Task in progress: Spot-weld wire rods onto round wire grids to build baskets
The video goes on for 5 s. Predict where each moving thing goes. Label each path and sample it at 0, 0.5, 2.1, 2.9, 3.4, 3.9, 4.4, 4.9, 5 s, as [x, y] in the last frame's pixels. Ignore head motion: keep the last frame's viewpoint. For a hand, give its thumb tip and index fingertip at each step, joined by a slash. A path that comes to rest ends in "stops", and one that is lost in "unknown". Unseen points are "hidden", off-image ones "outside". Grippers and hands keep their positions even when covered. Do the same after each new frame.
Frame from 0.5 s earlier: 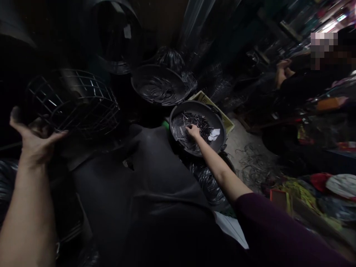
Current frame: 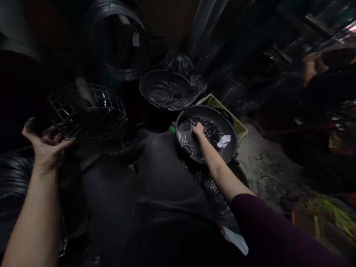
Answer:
round wire grid basket form: [88, 115] [92, 148] [89, 134] [92, 136] [93, 133] [94, 132] [88, 132] [89, 126] [88, 129]
left hand: [75, 149]/[36, 120] [92, 162]/[53, 138] [93, 142]/[74, 122] [89, 148]/[69, 133] [92, 147]/[73, 129] [91, 142]/[71, 122] [86, 141]/[67, 120] [85, 131]/[65, 111] [85, 132]/[65, 111]
right hand: [191, 125]/[194, 125] [166, 131]/[168, 134] [98, 136]/[98, 134] [103, 140]/[101, 139] [105, 138]/[98, 137] [99, 134]/[95, 131] [100, 130]/[105, 127] [100, 119]/[101, 117] [101, 120]/[101, 118]

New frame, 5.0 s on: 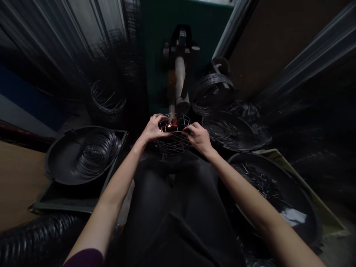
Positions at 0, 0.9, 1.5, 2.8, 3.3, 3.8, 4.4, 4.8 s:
round wire grid basket form: [172, 134] [168, 132] [175, 143] [172, 135] [172, 131] [169, 127] stops
left hand: [170, 135]/[168, 120] [158, 142]/[144, 123] [166, 153]/[170, 135] [167, 137]/[169, 121] [167, 129]/[168, 113] [160, 140]/[149, 119] [159, 139]/[148, 119] [158, 138]/[144, 119]
right hand: [183, 132]/[183, 131] [206, 181]/[204, 181] [178, 153]/[173, 145] [182, 133]/[181, 132] [182, 123]/[184, 124] [233, 191]/[232, 191] [235, 173]/[233, 176] [233, 190]/[233, 191]

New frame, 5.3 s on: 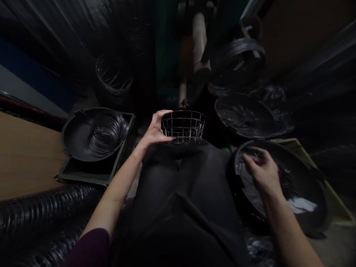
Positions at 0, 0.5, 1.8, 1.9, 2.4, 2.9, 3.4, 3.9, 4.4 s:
round wire grid basket form: [183, 127] [188, 130] [185, 140] [187, 139] [192, 138] [187, 122] [185, 119] [183, 115] [182, 112]
short wire rod: hidden hidden [214, 175] [214, 173] [193, 143] [186, 123] hidden hidden hidden
left hand: [175, 139]/[169, 113] [181, 139]/[183, 122] [180, 148]/[181, 133] [180, 148]/[181, 133] [183, 147]/[186, 131] [180, 133]/[180, 116] [180, 126]/[180, 108] [180, 120]/[178, 103] [180, 110]/[178, 93]
right hand: [240, 156]/[242, 151] [187, 140]/[184, 131] [219, 173]/[217, 173] [221, 177]/[219, 176] [193, 145]/[191, 143] [189, 131]/[184, 126] [188, 123]/[183, 118] [193, 116]/[191, 115] [193, 104]/[193, 104]

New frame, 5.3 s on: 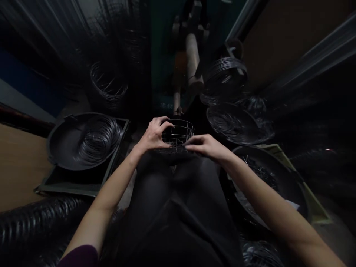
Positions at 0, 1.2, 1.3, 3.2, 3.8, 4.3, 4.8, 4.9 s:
round wire grid basket form: [176, 136] [179, 128] [179, 127] [180, 119] hidden hidden hidden [182, 178]
welded wire ring basket frame: hidden [180, 126] [180, 125] [176, 120] hidden outside hidden hidden
left hand: [171, 145]/[173, 127] [177, 129]/[174, 112] [176, 128]/[174, 111] [175, 120]/[175, 120] unknown
right hand: [185, 146]/[184, 144] [188, 128]/[183, 123] [189, 126]/[186, 123] [196, 91]/[198, 97] unknown

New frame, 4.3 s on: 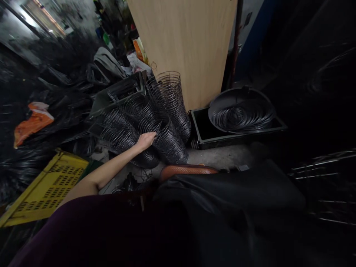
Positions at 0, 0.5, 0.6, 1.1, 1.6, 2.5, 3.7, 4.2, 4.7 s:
round wire grid basket form: hidden hidden [325, 232] [324, 230] outside [336, 235] [349, 236] stops
large wire ring: hidden hidden hidden hidden hidden [332, 235] [350, 236] stops
thin wire ring: hidden hidden hidden hidden hidden hidden hidden [239, 113] [251, 99]
left hand: [157, 138]/[156, 140] [278, 166]/[284, 157] [347, 196]/[344, 191] outside/[340, 185] outside [318, 192]/[333, 185] [255, 130]/[253, 127] [240, 123]/[238, 122] [248, 94]/[243, 93]

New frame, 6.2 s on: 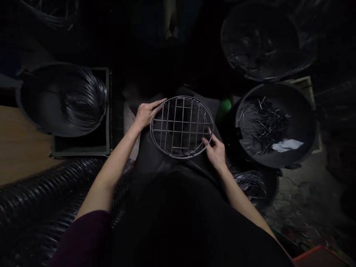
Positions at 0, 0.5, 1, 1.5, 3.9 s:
thin wire ring: [181, 127] [176, 133] [180, 129] [180, 129] hidden
right hand: [203, 140]/[204, 132] [184, 153]/[199, 137] [215, 141]/[214, 131] [208, 138]/[209, 127] unknown

